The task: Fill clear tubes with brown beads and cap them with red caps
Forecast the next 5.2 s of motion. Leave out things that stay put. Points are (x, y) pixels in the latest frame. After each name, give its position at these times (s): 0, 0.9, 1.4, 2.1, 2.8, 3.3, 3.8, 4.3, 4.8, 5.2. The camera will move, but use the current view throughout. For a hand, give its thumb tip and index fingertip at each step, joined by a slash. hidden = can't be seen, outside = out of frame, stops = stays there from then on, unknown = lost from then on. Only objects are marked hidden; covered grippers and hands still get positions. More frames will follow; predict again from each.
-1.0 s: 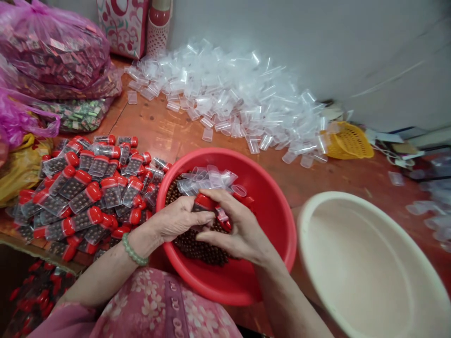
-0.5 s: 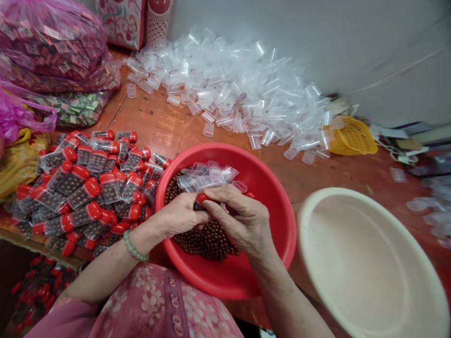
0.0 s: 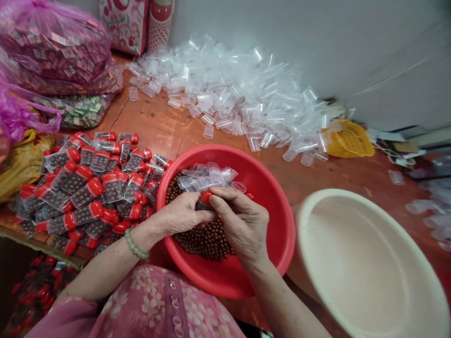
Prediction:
clear tube of brown beads with red cap: (204, 202) (199, 205) (205, 206) (204, 214) (129, 157) (121, 158) stops
clear plastic tube: hidden hidden hidden hidden hidden (201, 193) (199, 200) (197, 209) (213, 207) (217, 208)
left hand: (220, 218)/(211, 216) (210, 218)/(217, 220) (232, 227)/(211, 226) (203, 187)/(210, 208) (140, 152)/(132, 159) (180, 180)/(188, 175) (178, 213)/(183, 201) (197, 196)/(203, 189) (220, 218)/(219, 198) (227, 218)/(226, 213)
right hand: (211, 198)/(209, 193) (204, 205)/(199, 205) (191, 220)/(205, 189) (191, 221)/(203, 191) (224, 199)/(218, 192) (197, 201)/(201, 189) (192, 214)/(187, 215) (181, 222)/(173, 209) (211, 217)/(201, 206) (254, 202)/(242, 192)

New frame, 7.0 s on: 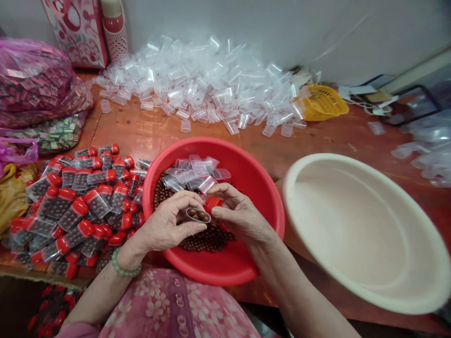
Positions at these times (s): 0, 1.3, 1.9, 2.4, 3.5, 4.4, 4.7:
clear plastic tube: (195, 215) (195, 209) (187, 200) (189, 200) (186, 201) (187, 201) (187, 197)
red cap: (214, 204) (232, 197) (223, 187) (217, 189) (198, 188) (194, 183) (187, 182)
left hand: (207, 227)/(206, 219) (210, 221)/(209, 212) (204, 213)/(202, 206) (203, 211)/(205, 204) (204, 214)/(204, 202) (185, 223)/(202, 203) (194, 213)/(200, 202)
right hand: (212, 210)/(209, 194) (229, 200)/(243, 196) (223, 192)/(232, 185) (216, 196)/(226, 187) (201, 193)/(204, 186) (195, 183)/(197, 178) (189, 183)/(192, 179)

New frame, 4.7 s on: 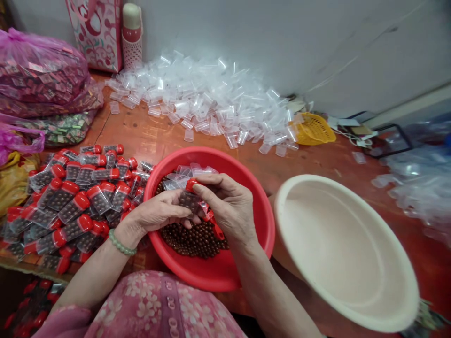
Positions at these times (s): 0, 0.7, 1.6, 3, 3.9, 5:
clear plastic tube: (189, 200) (184, 197) (182, 200) (180, 210) (110, 173) (109, 177)
red cap: (192, 186) (185, 187) (182, 189) (178, 200) hidden (123, 180)
left hand: (196, 215)/(201, 206) (205, 206)/(202, 200) (194, 201)/(196, 207) (173, 189)/(179, 200) (129, 181)/(118, 177) (165, 192)/(173, 192)
right hand: (193, 187)/(197, 183) (193, 189)/(191, 187) (177, 208)/(182, 185) (168, 214)/(173, 191) (180, 197)/(181, 193) unknown

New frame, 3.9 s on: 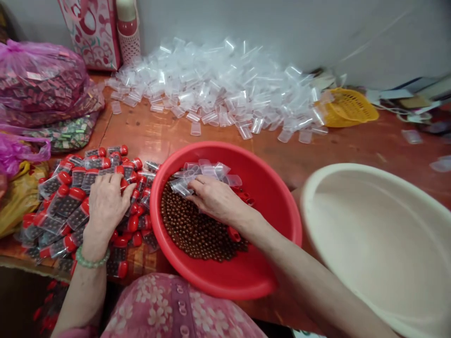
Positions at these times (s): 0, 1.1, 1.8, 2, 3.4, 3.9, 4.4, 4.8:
clear plastic tube: (186, 190) hidden (180, 213) (186, 214) (206, 209) (203, 212) (196, 209) (198, 207)
red cap: hidden hidden hidden hidden hidden (240, 218) (217, 225) (211, 219)
left hand: (133, 184)/(122, 180) (171, 194)/(179, 193) (166, 195)/(177, 189) (171, 209)/(184, 188) (212, 220)/(211, 212) (210, 220)/(212, 209) (212, 217)/(210, 206) (213, 220)/(209, 190)

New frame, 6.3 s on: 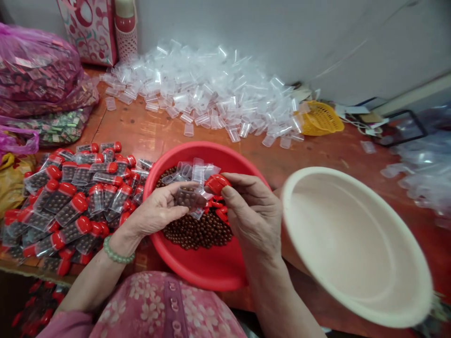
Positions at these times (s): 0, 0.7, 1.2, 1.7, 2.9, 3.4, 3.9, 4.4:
clear plastic tube: (189, 198) (192, 201) (180, 197) (183, 193) (184, 190) (189, 192) (189, 195) (186, 198)
red cap: (217, 184) (202, 185) (208, 181) (213, 180) (207, 180) (200, 180) (199, 184) (202, 189)
left hand: (198, 212)/(205, 188) (198, 211)/(209, 189) (181, 214)/(194, 183) (196, 207)/(201, 194) (197, 201)/(198, 188) (194, 208)/(201, 190) (190, 206)/(202, 189) (184, 168)/(204, 195)
right hand: (222, 187)/(222, 177) (208, 189)/(207, 179) (213, 185)/(212, 175) (217, 183)/(219, 173) (211, 184)/(213, 175) (205, 182)/(204, 174) (206, 185)/(196, 180) (208, 188)/(198, 186)

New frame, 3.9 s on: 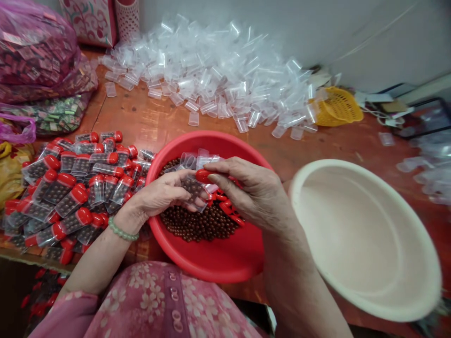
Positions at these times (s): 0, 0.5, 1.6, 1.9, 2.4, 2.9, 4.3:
clear plastic tube: (193, 187) (189, 191) (181, 191) (180, 190) (178, 190) (178, 190) (199, 187)
red cap: (204, 176) (207, 181) (191, 178) (189, 176) (187, 176) (186, 176) (204, 169)
left hand: (194, 199)/(207, 181) (188, 158)/(209, 187) (185, 156)/(205, 189) (185, 155)/(207, 184) (182, 157)/(202, 185) (182, 158)/(206, 189) (200, 158)/(221, 166)
right hand: (211, 176)/(200, 171) (214, 180)/(203, 177) (199, 179)/(194, 172) (194, 177)/(196, 173) (171, 208)/(191, 170) (175, 199)/(190, 171) (182, 195)/(201, 164)

